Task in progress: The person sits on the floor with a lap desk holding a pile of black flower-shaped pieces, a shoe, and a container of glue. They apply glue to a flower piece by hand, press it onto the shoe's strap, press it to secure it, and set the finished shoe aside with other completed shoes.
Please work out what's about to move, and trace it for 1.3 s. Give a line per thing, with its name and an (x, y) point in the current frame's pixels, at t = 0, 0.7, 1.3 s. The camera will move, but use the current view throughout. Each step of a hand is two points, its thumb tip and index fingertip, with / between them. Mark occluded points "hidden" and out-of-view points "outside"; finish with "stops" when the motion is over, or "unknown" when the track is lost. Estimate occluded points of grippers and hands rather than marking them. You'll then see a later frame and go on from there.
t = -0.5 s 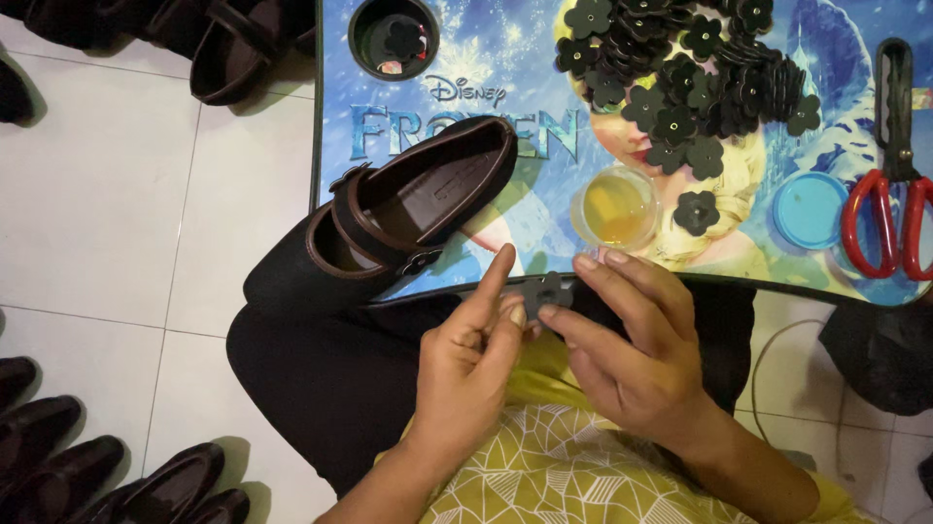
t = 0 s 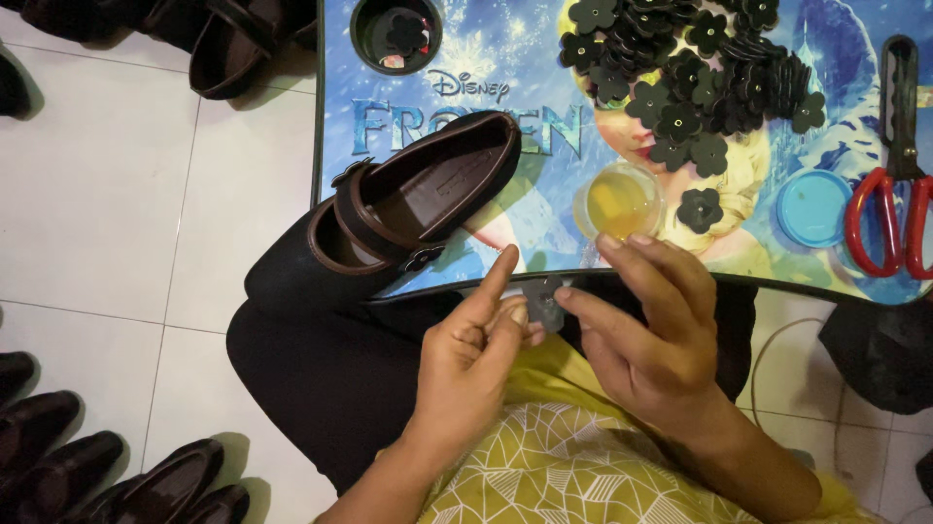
black flower-shaped piece: (544, 301) (532, 330) (461, 243)
left hand: (520, 315)/(513, 254) (496, 334)/(504, 276) (372, 285)/(351, 255)
right hand: (585, 315)/(561, 295) (554, 310)/(557, 285) (494, 246)/(480, 163)

